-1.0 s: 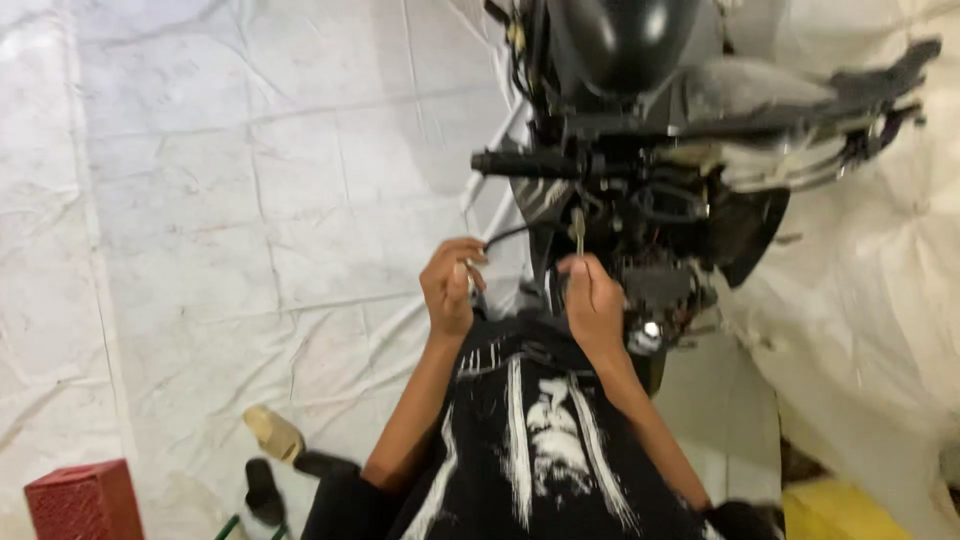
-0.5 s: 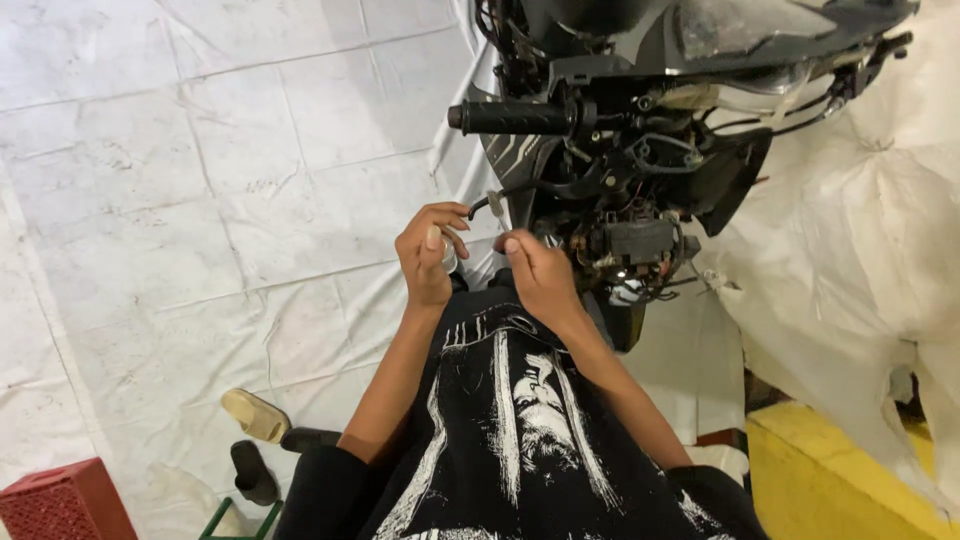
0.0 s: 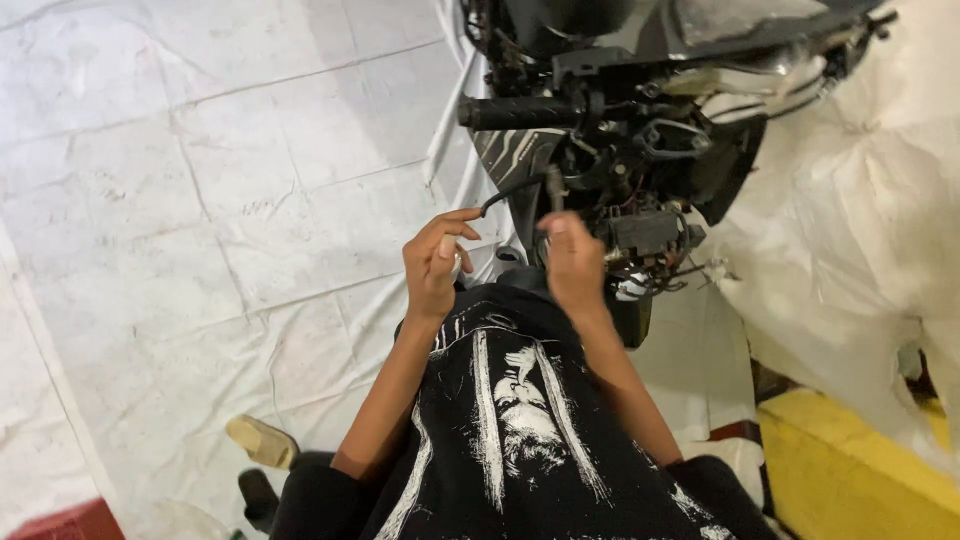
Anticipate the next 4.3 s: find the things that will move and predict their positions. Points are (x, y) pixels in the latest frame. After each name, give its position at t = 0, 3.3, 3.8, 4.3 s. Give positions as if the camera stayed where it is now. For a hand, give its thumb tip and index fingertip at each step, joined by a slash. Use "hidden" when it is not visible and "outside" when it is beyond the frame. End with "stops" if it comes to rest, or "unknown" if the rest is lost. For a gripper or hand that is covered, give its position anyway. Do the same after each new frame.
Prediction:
small grey cleaning brush: (557, 198) (628, 212) (656, 212) (613, 229)
small amber bottle with yellow cap: (454, 261) hidden hidden (497, 283)
left hand: (452, 238)/(477, 239) (870, 209)/(873, 193) unknown
right hand: (559, 227)/(540, 229) (640, 239)/(624, 235) (648, 242)/(629, 239) (606, 261)/(592, 258)

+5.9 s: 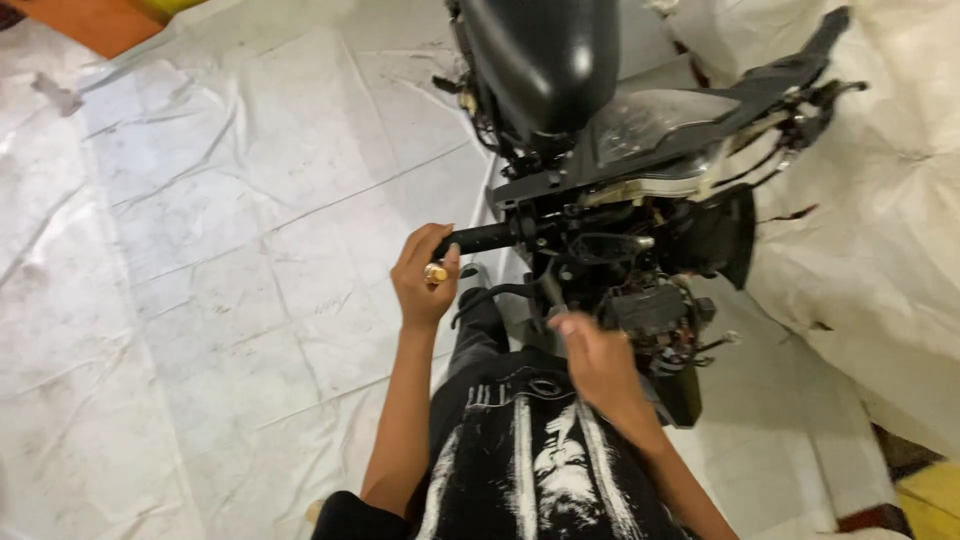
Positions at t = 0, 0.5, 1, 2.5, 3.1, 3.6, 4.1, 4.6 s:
small grey cleaning brush: (558, 300) (554, 292) (524, 324) (497, 309) (512, 300) (521, 287) (527, 284) (529, 268)
small amber bottle with yellow cap: (435, 273) (426, 270) (415, 275) (400, 270) (411, 269) (408, 262) (401, 299) (457, 323)
left hand: (455, 247)/(452, 232) (450, 247)/(443, 230) (436, 246)/(432, 230) (423, 242)/(414, 224) (432, 242)/(423, 225) (439, 244)/(415, 215) (412, 285)/(417, 276) (467, 326)/(469, 308)
right hand: (564, 327)/(549, 325) (553, 326)/(550, 328) (532, 336)/(530, 334) (518, 330)/(502, 304) (532, 324)/(526, 304) (546, 311)/(530, 294) (549, 306)/(541, 299) (549, 292)/(540, 281)

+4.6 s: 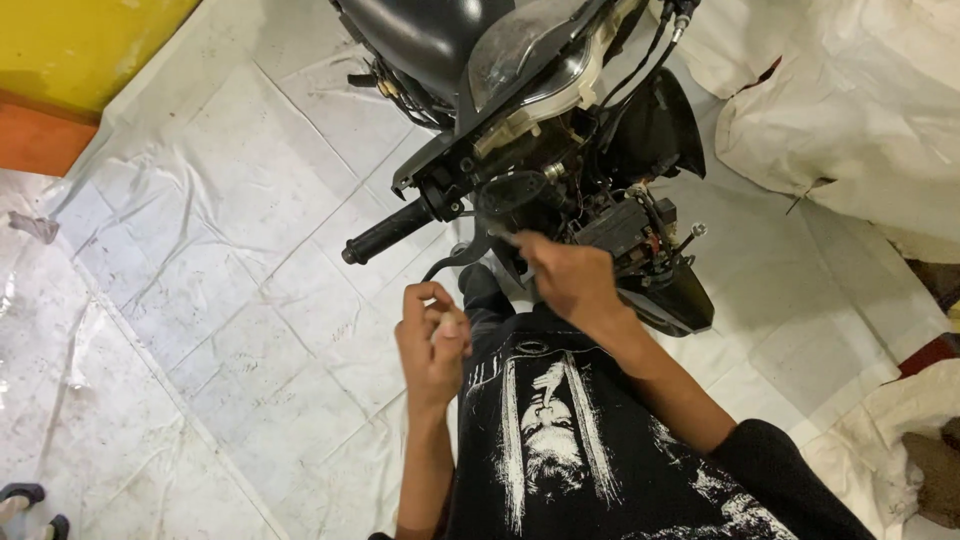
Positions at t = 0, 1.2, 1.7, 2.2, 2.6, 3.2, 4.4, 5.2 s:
small grey cleaning brush: (506, 235) (525, 218) (512, 213) (532, 202) (507, 208) (539, 203) (563, 203) (545, 177)
small amber bottle with yellow cap: (449, 324) (402, 255) (404, 258) (402, 262) (398, 268) (391, 270) (393, 269) (401, 274)
left hand: (457, 323)/(457, 302) (416, 246)/(392, 206) (414, 250)/(393, 209) (411, 254)/(389, 212) (408, 264)/(390, 213) (401, 270)/(382, 217) (403, 263)/(381, 222) (411, 262)/(382, 225)
right hand: (534, 252)/(521, 245) (546, 219)/(552, 221) (534, 221)/(542, 225) (551, 194)/(559, 197) (530, 192)/(539, 192) (564, 183)/(566, 186) (586, 193)/(592, 196) (563, 171)/(590, 183)

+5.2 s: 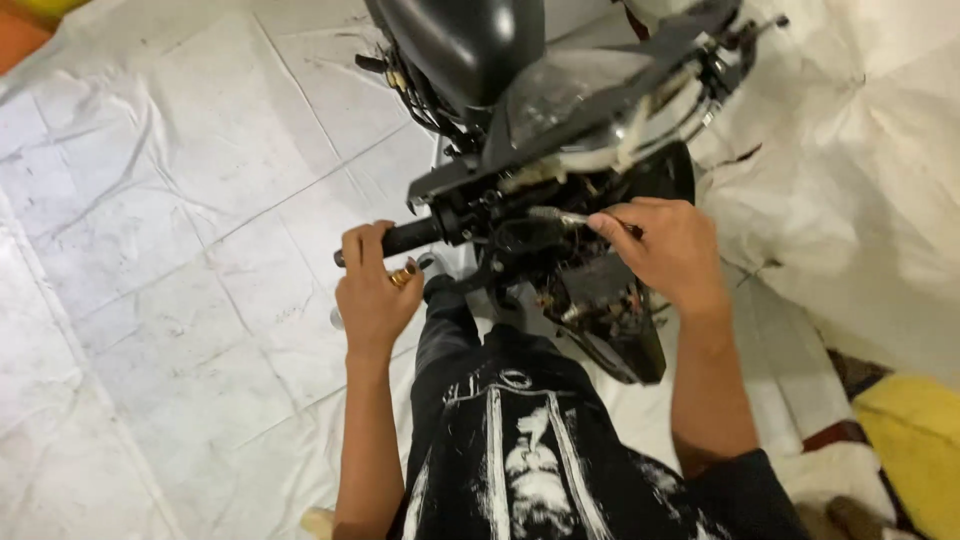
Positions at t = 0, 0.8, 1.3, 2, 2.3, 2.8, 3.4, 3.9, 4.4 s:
small grey cleaning brush: (570, 218) (530, 211) (515, 217) (530, 197) (508, 209) hidden hidden hidden hidden
small amber bottle with yellow cap: (401, 276) (418, 278) (413, 279) (413, 272) (411, 277) (414, 271) (414, 274) (418, 270) (420, 261)
left hand: (413, 266)/(394, 222) (433, 259)/(401, 214) (435, 262)/(412, 213) (430, 261)/(408, 211) (431, 259)/(407, 212) (434, 262)/(417, 217) (435, 263)/(417, 220) (438, 259)/(419, 221) (440, 250)/(421, 215)
right hand: (591, 217)/(610, 234) (547, 194)/(567, 191) (535, 191)/(566, 189) (544, 181)/(577, 176) (520, 185)/(556, 176) (514, 185)/(528, 196) (484, 179)/(504, 203) (474, 196)/(495, 221) (485, 196)/(498, 219)

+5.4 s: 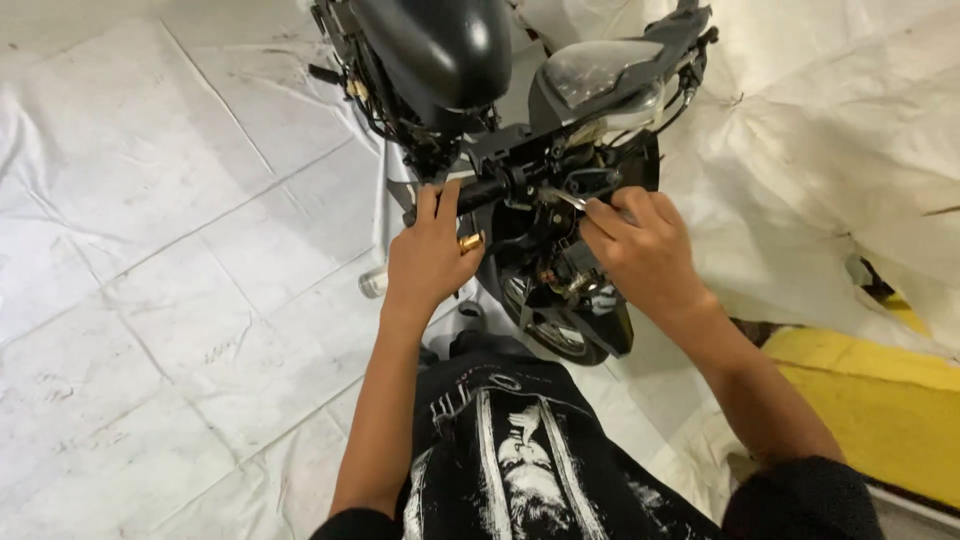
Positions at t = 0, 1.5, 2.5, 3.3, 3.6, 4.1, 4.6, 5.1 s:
small grey cleaning brush: (573, 201) (522, 224) (509, 235) (505, 221) (498, 224) (511, 214) (495, 232) (474, 238)
small amber bottle with yellow cap: (470, 243) (418, 296) (410, 242) (409, 234) (404, 234) (397, 236) (394, 234) (389, 237)
left hand: (477, 236)/(455, 181) (446, 277)/(443, 281) (422, 222)/(427, 221) (418, 211)/(426, 210) (415, 211)/(421, 211) (410, 213)/(418, 213) stops
right hand: (595, 202)/(585, 221) (540, 254)/(533, 243) (525, 263)/(519, 254) (518, 252)/(513, 243) (513, 248)/(505, 243) (517, 242)/(512, 246) (511, 256)/(498, 258) (486, 264)/(485, 273)

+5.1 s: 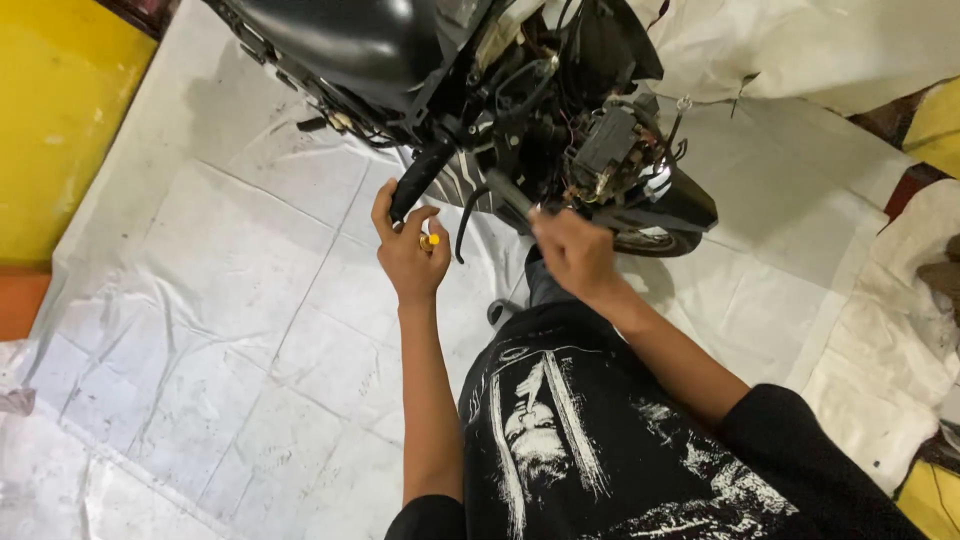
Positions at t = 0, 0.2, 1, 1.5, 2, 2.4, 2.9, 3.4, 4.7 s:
small grey cleaning brush: (516, 197) (527, 183) (516, 210) (526, 230) (523, 217) (516, 220) (518, 230) (514, 229) (530, 197)
left hand: (432, 214)/(438, 213) (433, 216)/(441, 213) (437, 222)/(443, 218) (451, 226)/(455, 223) (458, 224)/(465, 220) (453, 224)/(463, 219) (448, 220)/(460, 215) stops
right hand: (538, 217)/(543, 224) (545, 217)/(537, 215) (532, 233)/(532, 240) (532, 253)/(532, 261) (539, 241)/(541, 251) (538, 244)/(534, 248) (542, 243)/(546, 248) (540, 244)/(549, 255) (558, 215)/(564, 220)

